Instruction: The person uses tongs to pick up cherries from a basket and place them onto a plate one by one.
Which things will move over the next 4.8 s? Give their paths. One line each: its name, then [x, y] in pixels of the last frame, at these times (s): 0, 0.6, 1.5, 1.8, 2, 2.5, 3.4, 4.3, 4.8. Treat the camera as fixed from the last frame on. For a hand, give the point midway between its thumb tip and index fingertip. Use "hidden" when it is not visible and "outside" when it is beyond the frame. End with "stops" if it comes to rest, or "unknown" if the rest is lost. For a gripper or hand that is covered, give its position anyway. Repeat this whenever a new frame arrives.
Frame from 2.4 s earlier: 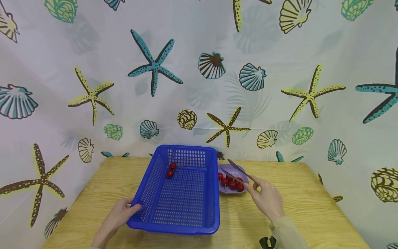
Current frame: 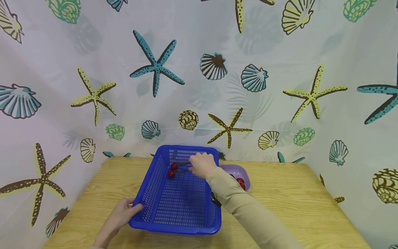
metal tongs: [187, 167] [180, 168] [178, 170] [178, 169] [179, 166] [185, 162] [217, 158] [247, 177] [242, 178]
red cherry: [171, 174] [171, 174] [171, 174] [171, 172] [171, 170] [173, 161] [204, 149] [238, 165] [232, 168]
right hand: [193, 166] [187, 167] [183, 168] [184, 167] [185, 165] [190, 159] [224, 160] [250, 180] [245, 180]

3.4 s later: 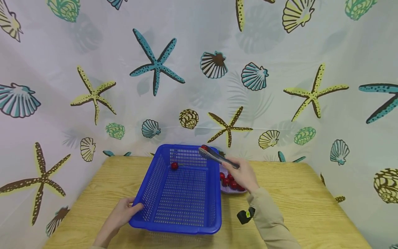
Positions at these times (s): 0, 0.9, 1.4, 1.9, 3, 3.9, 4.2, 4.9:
metal tongs: [218, 158] [248, 176] [242, 177] [244, 174] [224, 157] [197, 158] [191, 159] [186, 163]
red cherry: [204, 148] [238, 164] [232, 167] stops
right hand: [224, 160] [250, 179] [245, 179] [247, 176] [226, 160] [206, 162] [199, 159] [192, 158]

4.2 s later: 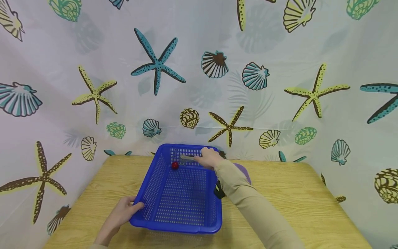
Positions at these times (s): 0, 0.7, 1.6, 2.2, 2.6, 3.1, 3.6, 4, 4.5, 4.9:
metal tongs: [192, 158] [186, 162] [180, 165] [182, 163] [180, 165] [183, 164] [190, 157] [212, 156] [254, 176] [247, 185]
right hand: [200, 159] [192, 157] [185, 161] [190, 157] [186, 161] [189, 159] [197, 158] [217, 159] [255, 177] [252, 187]

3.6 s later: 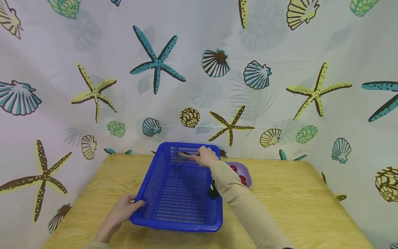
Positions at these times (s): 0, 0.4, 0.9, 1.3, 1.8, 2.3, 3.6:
metal tongs: [190, 156] [212, 156] [254, 176] [247, 186] [245, 188] [247, 184] [275, 197]
right hand: [197, 158] [217, 159] [256, 178] [252, 188] [247, 189] [250, 187] [278, 199]

